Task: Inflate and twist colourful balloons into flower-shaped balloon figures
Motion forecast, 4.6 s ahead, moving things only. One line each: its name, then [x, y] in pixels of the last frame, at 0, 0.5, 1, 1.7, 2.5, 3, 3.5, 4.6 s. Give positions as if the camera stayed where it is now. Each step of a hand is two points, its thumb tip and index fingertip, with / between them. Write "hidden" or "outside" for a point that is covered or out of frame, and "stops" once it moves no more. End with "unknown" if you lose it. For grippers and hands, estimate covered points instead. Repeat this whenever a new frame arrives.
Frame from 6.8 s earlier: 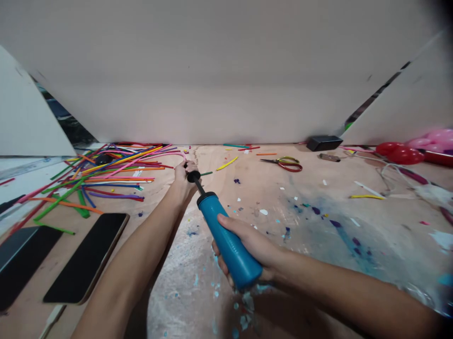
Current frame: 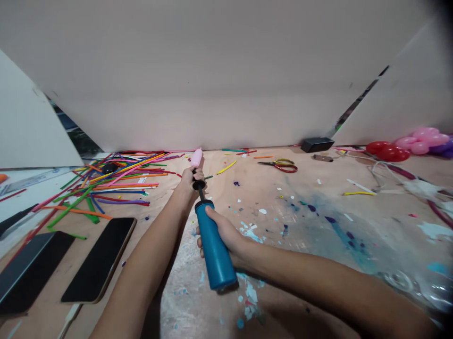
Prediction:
blue balloon hand pump: [215, 245] [217, 246] [214, 248] [216, 248] [219, 279] [224, 226] [224, 234] [226, 236]
long pink balloon: [197, 156] [197, 160] [191, 159] [189, 159] [176, 156] [197, 146] [196, 145] [195, 139]
left hand: [198, 166]/[196, 169] [202, 166]/[201, 168] [203, 167]/[201, 170] [201, 165]/[201, 165] [187, 157]/[185, 160] [205, 161]/[205, 165] [203, 161]/[204, 167] [197, 148]/[200, 154]
right hand: [209, 209]/[198, 229] [212, 211]/[200, 229] [210, 212]/[199, 230] [213, 207]/[198, 232] [209, 223]/[197, 246] [214, 192]/[209, 210] [216, 196]/[209, 216] [215, 195]/[209, 215]

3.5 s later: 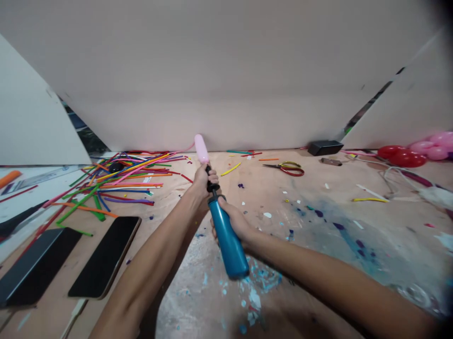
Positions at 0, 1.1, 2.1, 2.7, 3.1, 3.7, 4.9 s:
blue balloon hand pump: [228, 236] [227, 242] [232, 259] [223, 283] [228, 243] [236, 237] [281, 193]
long pink balloon: [200, 146] [200, 140] [185, 71] [180, 58] [187, 79] [186, 84] [231, 79]
left hand: [208, 162]/[208, 168] [202, 149]/[205, 155] [204, 148]/[207, 153] [196, 152]/[194, 156] [207, 162]/[204, 168] [210, 167]/[209, 175] [189, 169]/[187, 172]

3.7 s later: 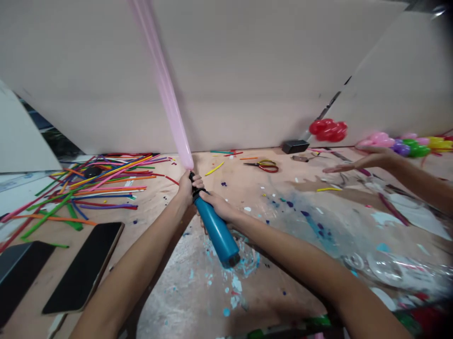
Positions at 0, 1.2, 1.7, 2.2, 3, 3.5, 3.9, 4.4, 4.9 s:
blue balloon hand pump: [216, 229] [254, 188] stops
long pink balloon: [166, 87] [211, 83] [219, 92] [229, 101] [278, 85] [262, 84] [130, 135] [146, 157] [142, 159]
left hand: [194, 167]/[193, 175] [174, 170]/[172, 173] unknown

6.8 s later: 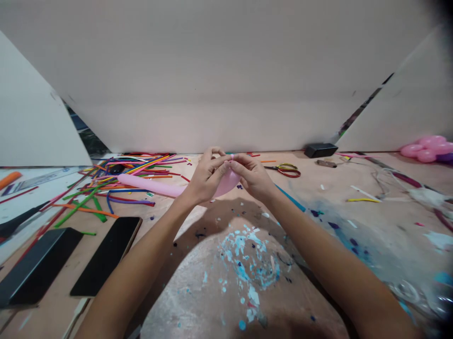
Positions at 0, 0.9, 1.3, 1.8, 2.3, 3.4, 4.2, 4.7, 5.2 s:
long pink balloon: [170, 190] [174, 187] [206, 204] [184, 243] [173, 251] [105, 250] [103, 226] [101, 252] [85, 286]
left hand: [231, 163]/[237, 160] [231, 171]/[243, 159] [231, 169]/[232, 169] [227, 164]/[236, 162] [235, 151]/[234, 160] [226, 163]/[225, 174] [224, 165]/[229, 165] [232, 162]/[238, 162] [231, 160]/[242, 162]
right hand: [230, 163]/[225, 161] [238, 162]/[241, 171] [236, 165]/[241, 177] [236, 159]/[242, 170] [227, 164]/[226, 174] [245, 154]/[248, 163] [232, 163]/[238, 175] [228, 162]/[230, 157] [229, 162]/[221, 161]

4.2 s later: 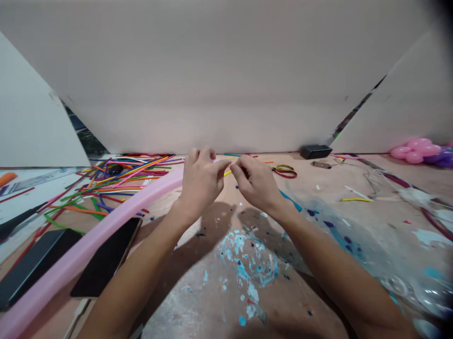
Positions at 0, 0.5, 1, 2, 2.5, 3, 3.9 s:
long pink balloon: [106, 226] [105, 251] [91, 283] [169, 256] [169, 266] [97, 279] [100, 271]
left hand: [224, 165]/[229, 165] [232, 163]/[238, 163] [232, 161]/[241, 163] [225, 172]/[225, 171] [236, 176]/[241, 158] [236, 158]/[231, 155] [230, 164]/[228, 178]
right hand: [232, 164]/[238, 176] [229, 163]/[230, 158] [229, 162]/[221, 162] [231, 167]/[237, 179] [234, 168]/[236, 181] [225, 168]/[220, 172] [237, 160]/[242, 170]

